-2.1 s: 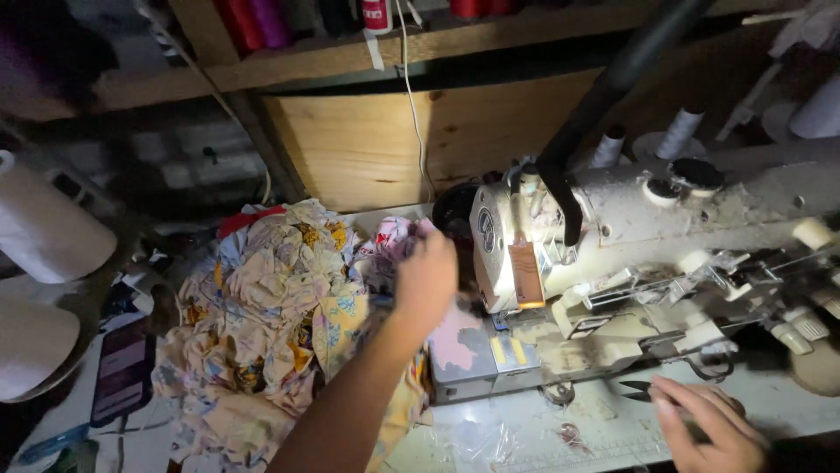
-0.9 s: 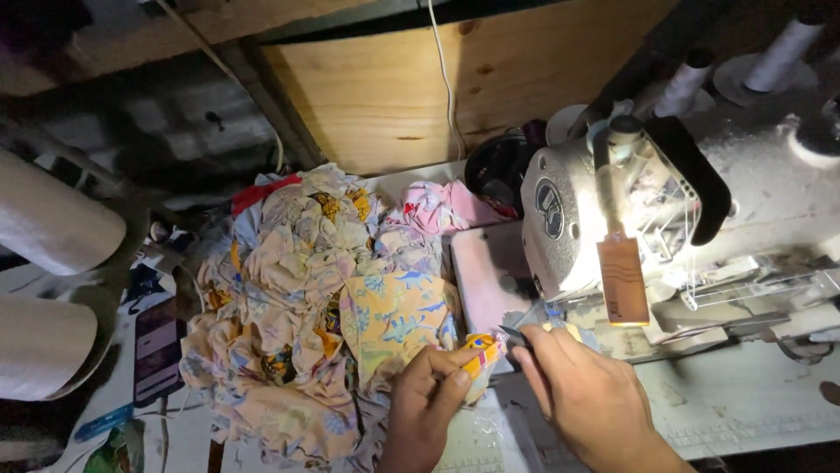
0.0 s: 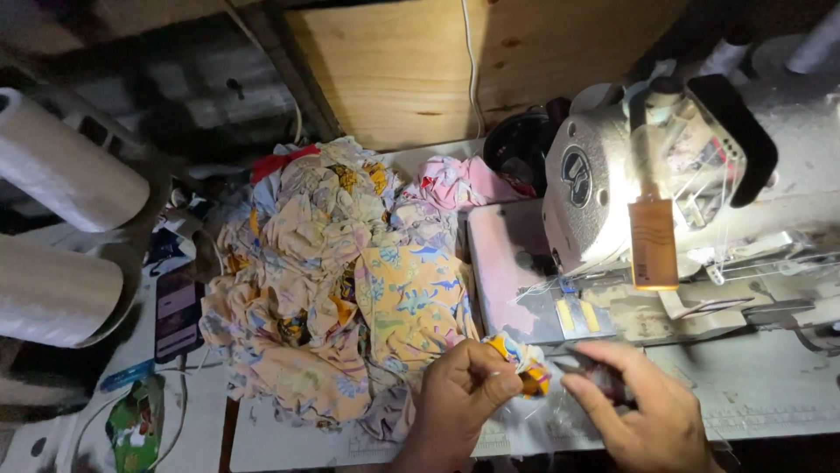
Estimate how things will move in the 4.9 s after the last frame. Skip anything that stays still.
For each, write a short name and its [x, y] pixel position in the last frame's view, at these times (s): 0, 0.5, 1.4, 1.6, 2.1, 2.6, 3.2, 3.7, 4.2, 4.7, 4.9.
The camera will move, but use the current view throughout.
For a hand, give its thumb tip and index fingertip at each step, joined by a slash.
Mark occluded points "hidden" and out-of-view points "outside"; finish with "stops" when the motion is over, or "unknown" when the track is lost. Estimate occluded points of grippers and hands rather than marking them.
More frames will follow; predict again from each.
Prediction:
red and black thread snips: [597, 376] [557, 386] [733, 378] [750, 383] [750, 383] [750, 383] [750, 383] [673, 408] [603, 421] [772, 364] [768, 359]
peach floral garment with orange cuffs: [417, 313] [417, 316] [423, 315] [425, 312] [483, 402] [435, 375] [430, 350] [426, 355] [435, 358] stops
left hand: [517, 378]/[507, 375] [540, 420]/[521, 419] [448, 444]/[432, 457] [415, 364]/[403, 389] [456, 399]/[472, 374] [400, 314]/[396, 263] [609, 410]/[599, 404] [598, 395]/[597, 394] [606, 409]/[604, 412] [616, 443]/[608, 434] [616, 457]/[603, 459]
right hand: [572, 383]/[581, 347] [551, 396]/[554, 375] [694, 386]/[697, 366] [568, 440]/[561, 411] outside [530, 444]/[538, 448] [655, 411]/[654, 401] [660, 425]/[653, 398] [593, 428]/[581, 427] [705, 399]/[716, 371] [612, 472]/[597, 427]

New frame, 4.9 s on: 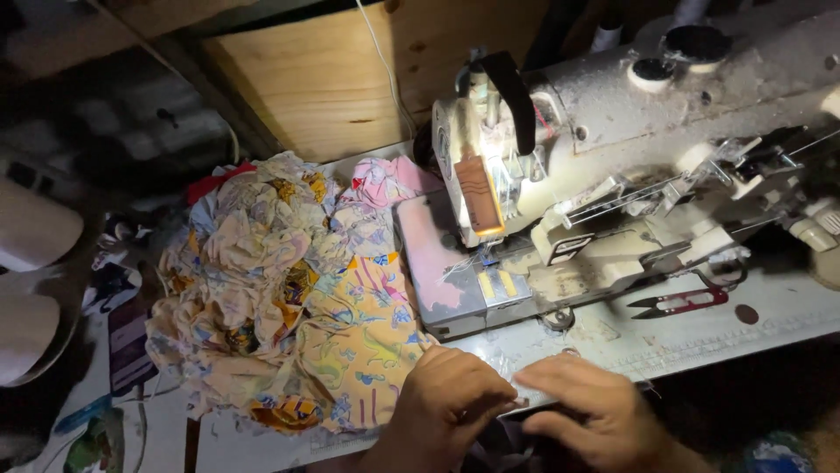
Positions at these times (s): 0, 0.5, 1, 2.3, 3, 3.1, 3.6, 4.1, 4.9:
peach floral garment with orange cuffs: [365, 344] [372, 345] [379, 349] [370, 347] [365, 339] [350, 318] [372, 301] [379, 298] [429, 304]
left hand: [517, 396]/[510, 402] [484, 425]/[475, 427] [441, 420]/[446, 423] [445, 430]/[446, 402] [431, 388]/[445, 382] [431, 325]/[436, 335] [459, 250]/[448, 251] [470, 226]/[467, 220] [461, 231]/[461, 205]
right hand: [532, 417]/[518, 380] [506, 416]/[490, 422] [505, 428]/[499, 425] [481, 428]/[470, 398] [494, 398]/[482, 388] [489, 362]/[480, 378] [510, 308]/[514, 354] [516, 310]/[504, 329] [495, 299]/[507, 317]

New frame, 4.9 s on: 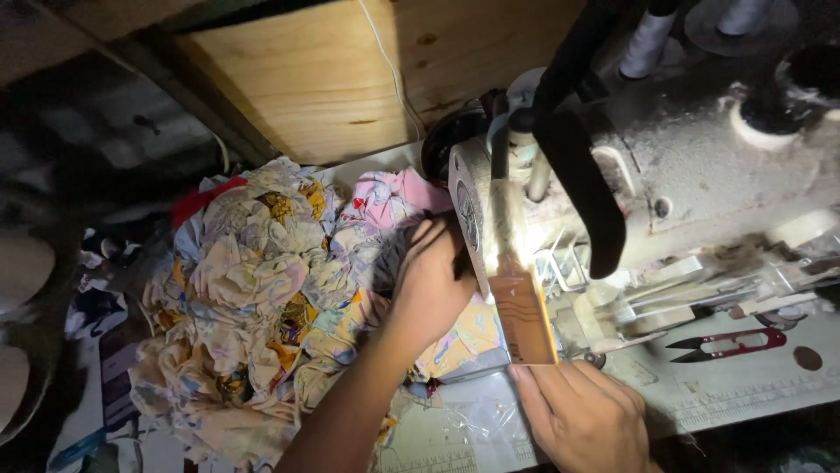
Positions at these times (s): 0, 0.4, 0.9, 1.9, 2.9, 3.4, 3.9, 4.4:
peach floral garment with orange cuffs: [440, 348] [428, 345] [375, 410] [351, 351] [403, 365] [390, 388] [362, 342] [367, 346]
left hand: [477, 271]/[477, 239] [489, 281]/[495, 267] [486, 351]/[481, 359] [494, 357]/[490, 362] [463, 289]/[452, 298] [481, 325]/[485, 319] [513, 387]/[491, 361] [530, 392]/[507, 394]
right hand: [519, 366]/[533, 386] [519, 377]/[524, 369] [529, 343]/[505, 319] [517, 410]/[522, 425] [510, 375]/[517, 394] [519, 373]/[505, 359] [526, 420]/[516, 410] [525, 398]/[514, 376]

